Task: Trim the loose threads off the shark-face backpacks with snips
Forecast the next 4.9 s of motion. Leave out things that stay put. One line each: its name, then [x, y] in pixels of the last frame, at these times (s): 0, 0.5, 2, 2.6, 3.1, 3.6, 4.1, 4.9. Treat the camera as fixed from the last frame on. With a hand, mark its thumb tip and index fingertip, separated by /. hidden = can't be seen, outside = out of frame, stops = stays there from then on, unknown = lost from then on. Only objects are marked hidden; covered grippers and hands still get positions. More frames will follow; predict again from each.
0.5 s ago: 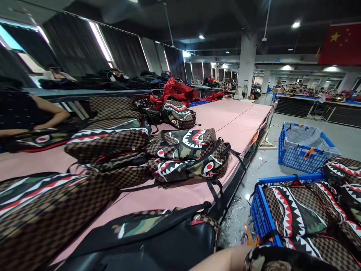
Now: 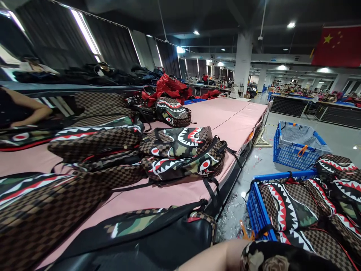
red-handled thread snips: hidden outside outside outside outside outside outside [187, 259]
left hand: [212, 196]/[209, 190] outside outside outside outside outside outside outside

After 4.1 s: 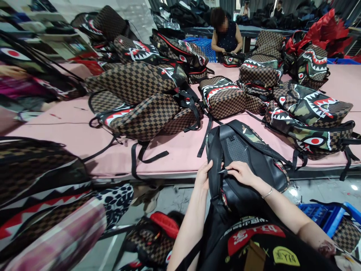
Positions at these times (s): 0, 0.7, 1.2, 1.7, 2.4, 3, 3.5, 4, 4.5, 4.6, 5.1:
shark-face backpack with black padded back and camo trim: [244, 163] [244, 167] [245, 169] [244, 162] [246, 160] [249, 159] [247, 159] [249, 159] stops
red-handled thread snips: [228, 171] [271, 177] [300, 170] [253, 186] [265, 172] [267, 168] [268, 174] [277, 175] [273, 194] [274, 194] [276, 187]
left hand: [215, 161]/[217, 160] [202, 173]/[202, 175] [209, 174]/[216, 176] [229, 167]/[227, 162] [246, 161]/[246, 165] [245, 163]/[246, 169] [254, 169]/[254, 172] [248, 170]/[251, 178] [262, 195]/[264, 188] [263, 194]/[266, 190] [256, 186]/[257, 189]
right hand: [228, 171]/[226, 172] [257, 164]/[258, 168] [282, 162]/[284, 163] [241, 191]/[247, 190] [264, 173]/[262, 170] [264, 169]/[264, 167] [268, 175]/[266, 173] [273, 176]/[271, 174] [267, 201]/[264, 189] [266, 200]/[264, 190] [276, 189]/[272, 185]

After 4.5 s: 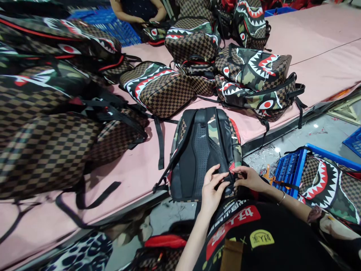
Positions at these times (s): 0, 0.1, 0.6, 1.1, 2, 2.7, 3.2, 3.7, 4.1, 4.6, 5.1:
shark-face backpack with black padded back and camo trim: [204, 154] [204, 154] [204, 154] [203, 154] [204, 153] [202, 153] [202, 154] [202, 154] [201, 154] [200, 156] [197, 156]
red-handled thread snips: [239, 175] [239, 175] [236, 169] [231, 172] [234, 182] [234, 165] [228, 168] [231, 165] [231, 173] [233, 182] [229, 180]
left hand: [227, 182]/[228, 174] [228, 181]/[230, 175] [216, 178]/[219, 181] [216, 177]/[217, 182] [210, 167]/[210, 173] [209, 166]/[208, 171] [211, 166]/[209, 172] [209, 165]/[209, 172] [201, 165]/[202, 168] [201, 170]/[202, 172] [199, 208]/[209, 198]
right hand: [233, 185]/[231, 174] [232, 185]/[230, 174] [236, 172]/[233, 169] [232, 173]/[232, 172] [227, 185]/[229, 185] [232, 169]/[231, 165] [225, 169]/[226, 167] [226, 171]/[225, 165] [224, 179]/[224, 169] [228, 186]/[230, 184] [215, 179]/[224, 179]

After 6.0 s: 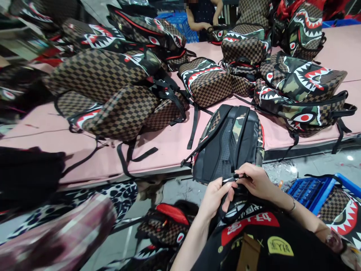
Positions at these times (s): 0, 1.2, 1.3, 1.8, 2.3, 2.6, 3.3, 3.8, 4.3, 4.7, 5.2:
red-handled thread snips: [238, 177] [242, 165] [243, 163] [239, 173] [257, 167] [253, 169] [254, 160] [247, 163] [253, 172] [250, 169] [244, 165]
left hand: [233, 182]/[236, 186] [233, 178]/[233, 176] [227, 176]/[231, 175] [228, 177]/[231, 173] [195, 184]/[208, 195] [239, 170]/[233, 177] [233, 153]/[231, 160] [236, 154]/[231, 163] [235, 160]/[233, 157] [243, 172]/[240, 170] [237, 169]/[233, 168]
right hand: [238, 179]/[235, 177] [234, 165]/[239, 166] [237, 164]/[237, 161] [239, 174]/[236, 173] [250, 166]/[248, 161] [248, 173]/[244, 162] [250, 161]/[246, 158] [247, 159]/[240, 161] [244, 158]/[248, 163] [237, 160]/[243, 167] [241, 166]/[238, 165]

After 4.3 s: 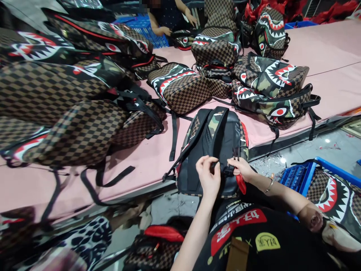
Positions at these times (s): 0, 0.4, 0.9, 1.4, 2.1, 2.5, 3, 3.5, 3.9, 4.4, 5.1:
red-handled thread snips: [238, 173] [235, 170] [230, 168] [235, 171] [237, 167] [235, 168] [238, 171] [237, 169] [237, 167] [231, 167] [231, 171]
left hand: [219, 165]/[216, 161] [228, 175]/[225, 174] [222, 173]/[219, 172] [225, 173]/[225, 173] [222, 174]/[222, 170] [225, 174]/[224, 171] [225, 174]/[226, 171] [228, 175]/[228, 172] [227, 175]/[226, 171] [220, 173]/[221, 172] [221, 169]/[221, 169]
right hand: [227, 161]/[233, 165] [221, 164]/[228, 170] [227, 169]/[224, 169] [232, 171]/[234, 174] [233, 167]/[230, 165] [230, 169]/[229, 170] [238, 173]/[237, 171] [237, 172]/[238, 170] [239, 168]/[238, 168] [224, 174]/[225, 170] [229, 169]/[225, 170]

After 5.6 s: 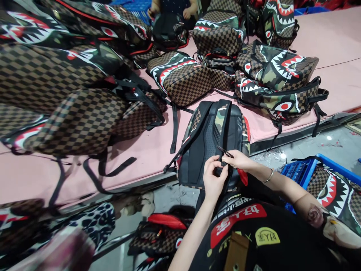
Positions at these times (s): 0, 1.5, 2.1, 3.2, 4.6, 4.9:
red-handled thread snips: [234, 162] [227, 166] [229, 161] [227, 167] [234, 164] [234, 163]
left hand: [226, 167]/[223, 167] [218, 167]/[218, 169] [223, 170]/[220, 168] stops
right hand: [221, 159]/[226, 164] [223, 167]/[225, 171] [223, 163]/[225, 168] [223, 167]/[224, 170] [235, 167]/[234, 164] [233, 166]/[232, 165]

